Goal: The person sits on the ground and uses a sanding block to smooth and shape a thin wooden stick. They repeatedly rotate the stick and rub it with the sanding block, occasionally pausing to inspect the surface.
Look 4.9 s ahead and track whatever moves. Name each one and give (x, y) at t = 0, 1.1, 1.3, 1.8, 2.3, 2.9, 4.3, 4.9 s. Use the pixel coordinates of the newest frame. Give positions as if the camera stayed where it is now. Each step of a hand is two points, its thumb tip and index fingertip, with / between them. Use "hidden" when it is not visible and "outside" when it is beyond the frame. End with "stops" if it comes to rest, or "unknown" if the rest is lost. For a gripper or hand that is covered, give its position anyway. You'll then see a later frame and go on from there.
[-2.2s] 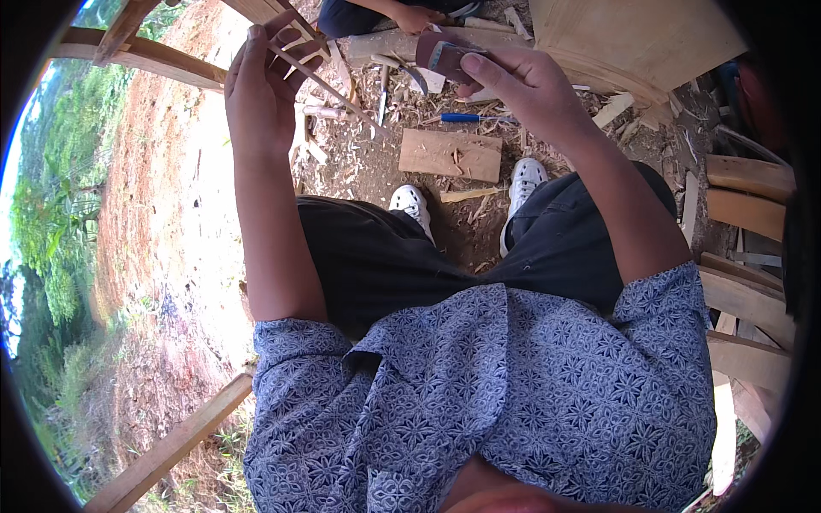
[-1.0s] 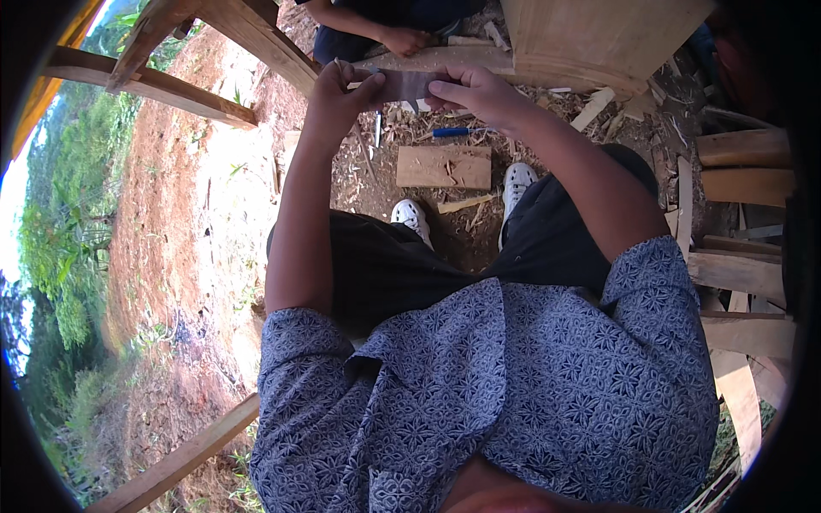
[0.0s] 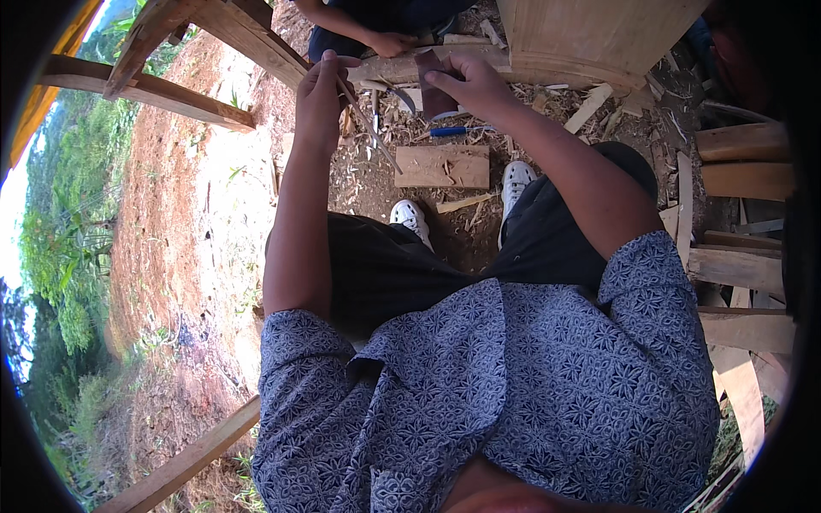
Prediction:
thin wooden stick: (363, 119) (401, 112) (404, 114) (368, 121) (357, 121) (345, 112) (319, 98) (439, 83)
folded reddish-brown sandpaper: (435, 83) (429, 105) (427, 109) (424, 136) (421, 130) (423, 130) (434, 114) (473, 56)
left hand: (332, 55)/(357, 65) (364, 62)/(370, 64) (354, 59)/(369, 59) (304, 57)/(313, 82) (275, 62)/(281, 91) (286, 65)/(298, 96) (349, 75)/(338, 101) (465, 118)/(465, 127)
right hand: (428, 80)/(436, 77) (410, 127)/(417, 123) (409, 120)/(411, 120) (403, 152)/(414, 155) (401, 146)/(412, 146) (397, 148)/(407, 141) (404, 130)/(416, 128) (434, 72)/(434, 65)

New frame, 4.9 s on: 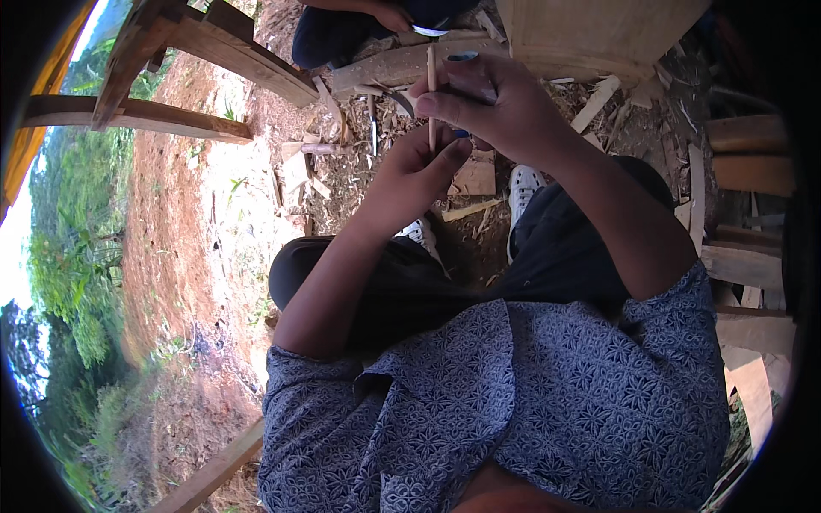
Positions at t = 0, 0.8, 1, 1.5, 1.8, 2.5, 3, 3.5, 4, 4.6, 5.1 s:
thin wooden stick: (432, 109) (471, 62) (458, 71) (461, 87) (469, 74) (414, 76) (428, 88) (436, 87) (440, 87) (412, 64) (313, 87)
folded reddish-brown sandpaper: (470, 77) (521, 28) (498, 46) (490, 51) (505, 50) (501, 42) (480, 70) (482, 69) (485, 69) (481, 65) (464, 83)
left hand: (464, 146)/(465, 155) (446, 142)/(436, 125) (447, 141)/(443, 112) (436, 157)/(444, 135) (439, 151)/(436, 129) (420, 122)/(426, 124) (424, 130)/(446, 128) (412, 116)/(431, 113) (434, 139)/(438, 124) (426, 126)/(428, 111) (361, 97)/(361, 70)
right hand: (424, 102)/(425, 89) (461, 34)/(476, 39) (445, 58)/(452, 55) (444, 65)/(446, 65) (460, 50)/(450, 40) (473, 32)/(440, 37) (434, 85)/(428, 81) (429, 92)/(435, 90) (429, 89)/(447, 91) (436, 69)/(445, 81) (422, 105)/(427, 96)

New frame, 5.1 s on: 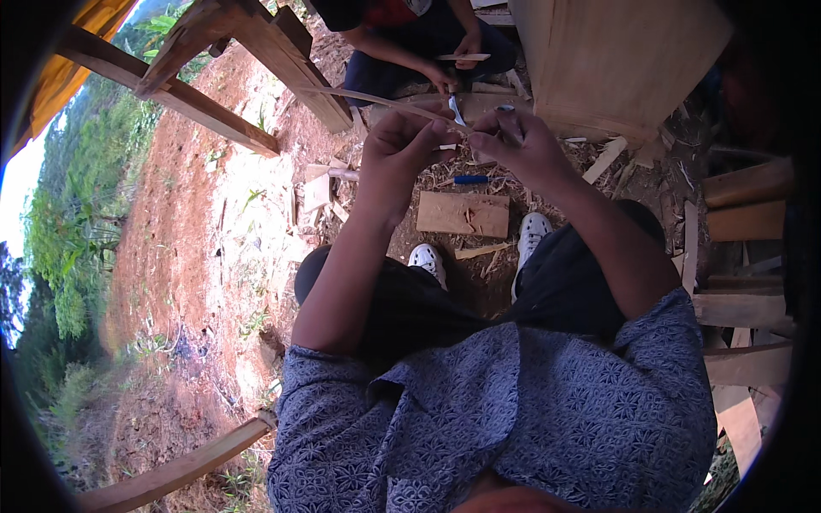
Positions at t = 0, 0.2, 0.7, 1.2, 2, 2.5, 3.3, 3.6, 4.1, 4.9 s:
thin wooden stick: (391, 104) (421, 58) (437, 100) (453, 89) (300, 94) (396, 74) (445, 84) (488, 88) (512, 93) (545, 94)
folded reddish-brown sandpaper: (509, 126) (533, 94) (545, 90) (581, 70) (548, 55) (493, 122) (552, 71) (559, 70) (541, 92) (587, 81)
left hand: (434, 120)/(432, 100) (349, 94)/(343, 77) (371, 114)/(369, 98) (380, 122)/(378, 113) (323, 106)/(336, 102) (435, 122)/(444, 118) (373, 100)/(390, 100) (425, 116)/(438, 123) (452, 128)/(465, 141) (451, 124)/(464, 120)
right hand: (476, 138)/(477, 132) (496, 103)/(501, 103) (512, 100)/(518, 104) (536, 68)/(540, 71) (526, 56)/(524, 47) (462, 137)/(462, 131) (517, 78)/(515, 78) (528, 68)/(515, 62) (504, 101)/(493, 91) (549, 74)/(550, 81)

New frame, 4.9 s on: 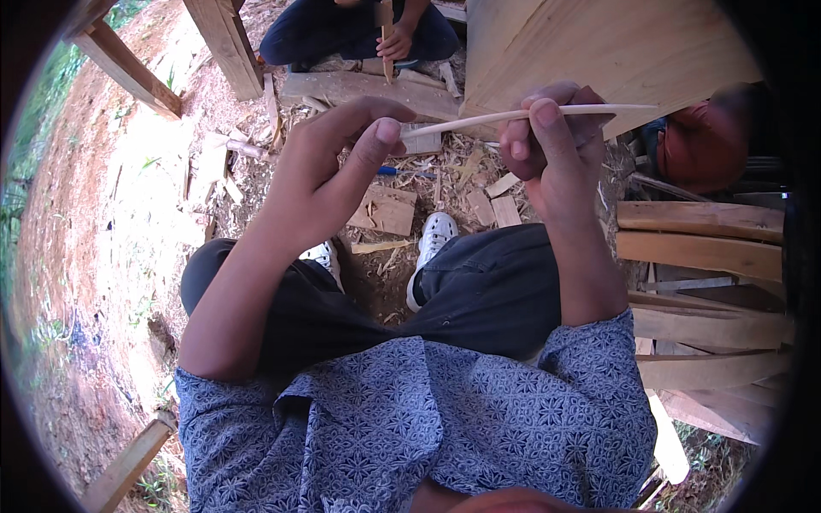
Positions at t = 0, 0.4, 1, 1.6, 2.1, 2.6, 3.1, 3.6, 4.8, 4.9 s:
thin wooden stick: (526, 114) (530, 120) (443, 56) (503, 119) (495, 115) (514, 105) (531, 124) (527, 125) (500, 121) (501, 102)
folded reddish-brown sandpaper: (580, 115) (571, 126) (512, 124) (409, 129) (365, 89) (294, 60) (306, 71) (311, 73) (361, 106) (347, 99)
left hand: (400, 123)/(409, 118) (423, 177)/(420, 164) (420, 144)/(429, 150) (418, 159)/(415, 151) (384, 115)/(373, 109) (317, 71)/(314, 71) (331, 84)/(327, 79) (338, 87)/(330, 84) (394, 126)/(373, 129) (376, 108)/(359, 118)
right hand: (539, 93)/(532, 100) (528, 104)/(534, 118) (553, 76)/(488, 57) (577, 80)/(485, 87) (544, 72)/(497, 106) (546, 67)/(497, 102) (542, 74)/(505, 120) (533, 77)/(508, 129) (528, 70)/(502, 85) (533, 67)/(506, 83)

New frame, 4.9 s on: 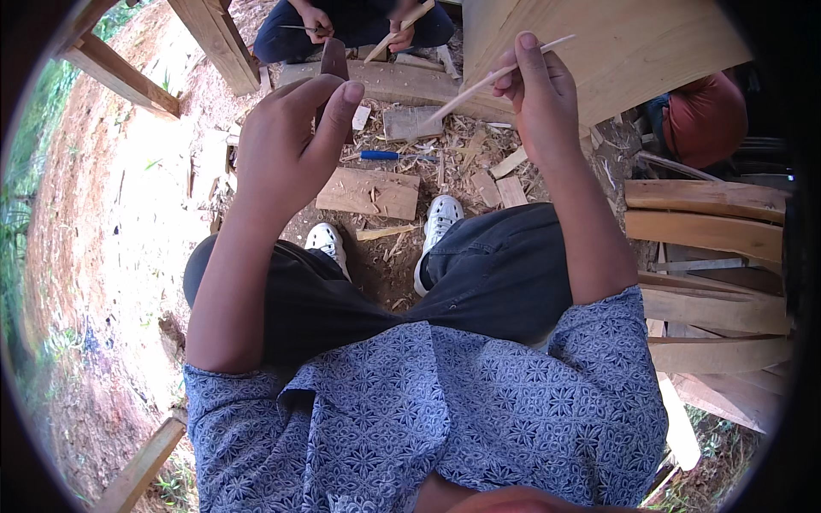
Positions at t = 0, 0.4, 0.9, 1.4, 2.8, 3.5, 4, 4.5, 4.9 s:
thin wooden stick: (495, 77) (485, 64) (478, 92) (448, 75) (386, 84) (403, 94) (330, 85) (285, 96) (326, 98)
folded reddish-brown sandpaper: (333, 83) (335, 82) (351, 89) (318, 77) (434, 100) (416, 98) (367, 98) (323, 115) (328, 141)
left hand: (363, 90)/(348, 102) (358, 86)/(348, 99) (374, 116)/(360, 113) (342, 98)/(333, 85) (382, 95)/(424, 134) (402, 115)/(429, 171) (336, 110)/(396, 162) (307, 127)/(364, 170) (365, 162)/(373, 158)
right hand: (525, 39)/(499, 58) (520, 40)/(495, 62) (515, 47)/(481, 69) (496, 53)/(451, 76) (441, 85)/(426, 82) (478, 71)/(440, 76) (426, 61)/(348, 71) (335, 130)/(301, 84) (316, 132)/(305, 118)

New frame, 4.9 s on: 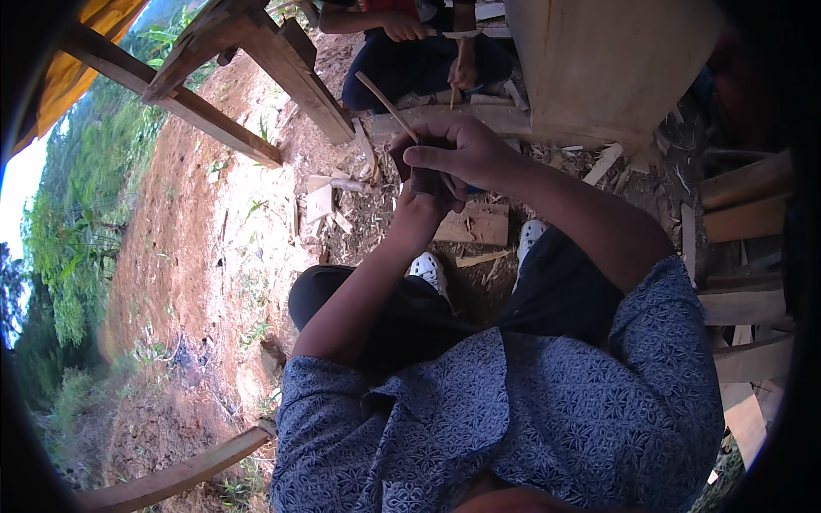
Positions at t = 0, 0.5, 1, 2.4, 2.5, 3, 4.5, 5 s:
thin wooden stick: (413, 135) (433, 109) (391, 148) (359, 152) (345, 164) (373, 154) (403, 138) (415, 143)
folded reddish-brown sandpaper: (418, 164) (433, 137) (409, 173) (425, 200) (425, 201) (442, 199) (441, 191) (451, 192)
left hand: (450, 183)/(456, 179) (412, 153)/(430, 137) (326, 93)/(338, 119) (236, 109)/(265, 148) (213, 125)/(241, 159) (238, 108)/(266, 145) (318, 77)/(347, 84) (299, 89)/(345, 101)
right hand: (409, 157)/(400, 150) (426, 117)/(417, 123) (410, 150)/(398, 161) (428, 183)/(423, 184) (427, 189)/(422, 189) (446, 184)/(438, 183) (443, 173)/(437, 176) (452, 175)/(446, 182)

